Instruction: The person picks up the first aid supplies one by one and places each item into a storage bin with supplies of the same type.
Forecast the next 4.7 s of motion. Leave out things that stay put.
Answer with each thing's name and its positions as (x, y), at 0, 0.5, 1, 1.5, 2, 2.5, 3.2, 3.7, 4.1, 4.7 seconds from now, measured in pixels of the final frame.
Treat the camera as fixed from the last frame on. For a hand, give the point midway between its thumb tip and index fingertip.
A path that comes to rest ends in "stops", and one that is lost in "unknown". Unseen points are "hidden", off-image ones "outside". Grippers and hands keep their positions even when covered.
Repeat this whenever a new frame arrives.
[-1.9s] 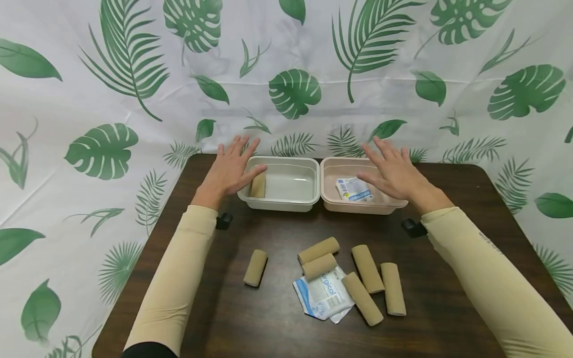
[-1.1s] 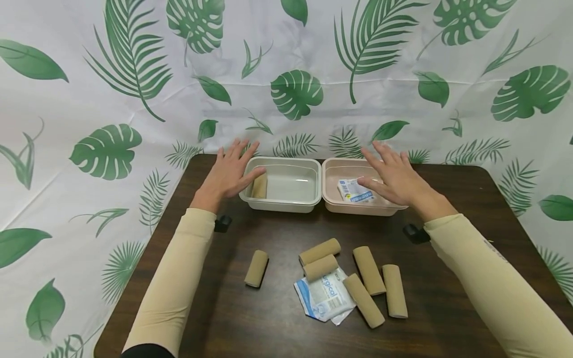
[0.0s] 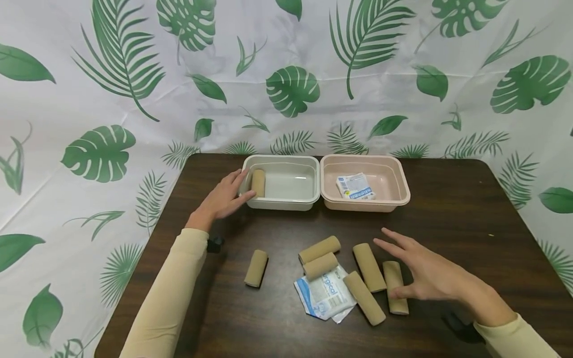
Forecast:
tan bandage roll: (396, 287) (396, 287) (397, 285) (387, 254) (347, 212) (320, 187) (306, 184) (276, 184) stops
right hand: (382, 266) (389, 292) (392, 290) (383, 262) (347, 221) (319, 192) (303, 186) (306, 193) (318, 205) (347, 261)

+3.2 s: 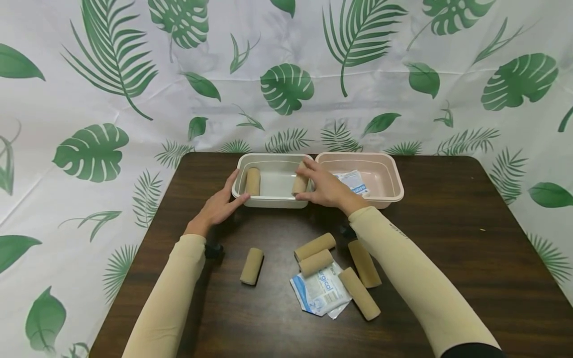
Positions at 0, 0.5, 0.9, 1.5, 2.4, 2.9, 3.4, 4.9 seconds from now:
tan bandage roll: (301, 182) (271, 180) stops
tan bandage roll: (359, 293) (359, 293) (359, 293) (359, 293) (359, 293) (356, 290) (352, 271) (296, 178)
right hand: (299, 184) (301, 191) (313, 202) (342, 258) (360, 299) (355, 298) (351, 279) (293, 180)

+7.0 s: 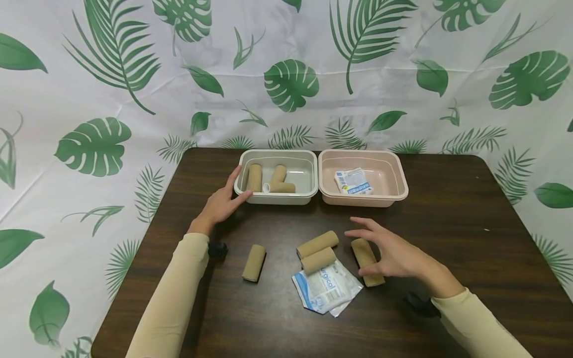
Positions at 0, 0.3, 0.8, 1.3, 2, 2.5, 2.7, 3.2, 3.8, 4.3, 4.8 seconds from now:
tan bandage roll: (367, 263) (367, 263) (367, 263) (366, 262) (345, 235) (324, 197) (316, 186) (306, 173) (304, 180) stops
right hand: (354, 253) (362, 266) (365, 267) (363, 266) (343, 241) (322, 203) (313, 190) (303, 174) (303, 184) (313, 197) (318, 244)

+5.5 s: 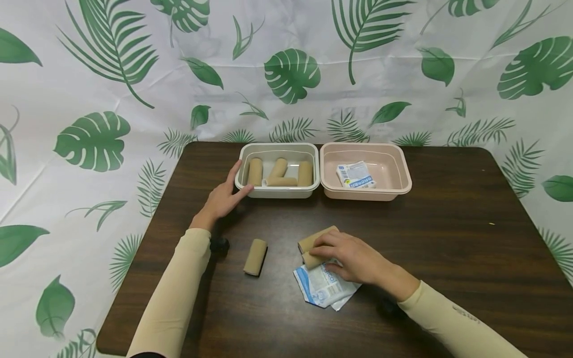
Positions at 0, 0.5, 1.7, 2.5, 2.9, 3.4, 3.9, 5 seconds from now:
tan bandage roll: (318, 257) (318, 256) (311, 220) (297, 178) (293, 171) (294, 170) (294, 166) (288, 165)
right hand: (319, 262) (309, 266) (305, 226) (292, 181) (286, 175) (292, 171) (293, 176) (325, 216)

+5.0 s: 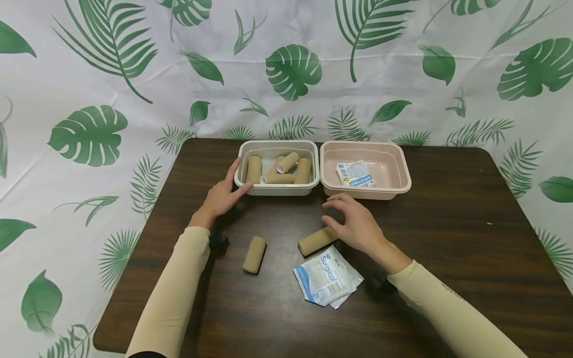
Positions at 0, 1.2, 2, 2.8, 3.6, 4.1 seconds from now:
tan bandage roll: (318, 240) (318, 241) (317, 242) (310, 234) (282, 185) (275, 165)
right hand: (325, 212) (315, 241) (312, 244) (305, 237) (278, 188) (272, 168)

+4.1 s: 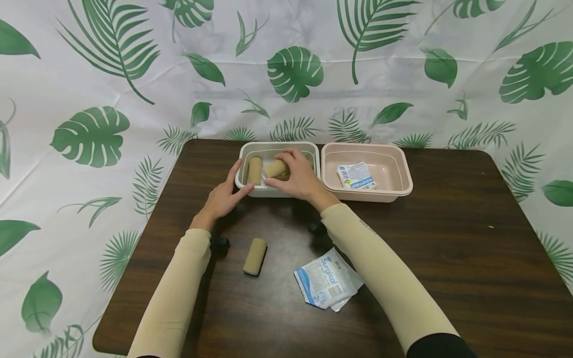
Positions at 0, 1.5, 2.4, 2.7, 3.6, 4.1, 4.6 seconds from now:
tan bandage roll: (277, 167) (261, 167) stops
tan bandage roll: (255, 257) (255, 257) (255, 257) (255, 257) (253, 255) (254, 252) (271, 221)
right hand: (273, 170) (267, 173) (258, 219) (251, 250) (251, 257) (252, 255) (269, 224)

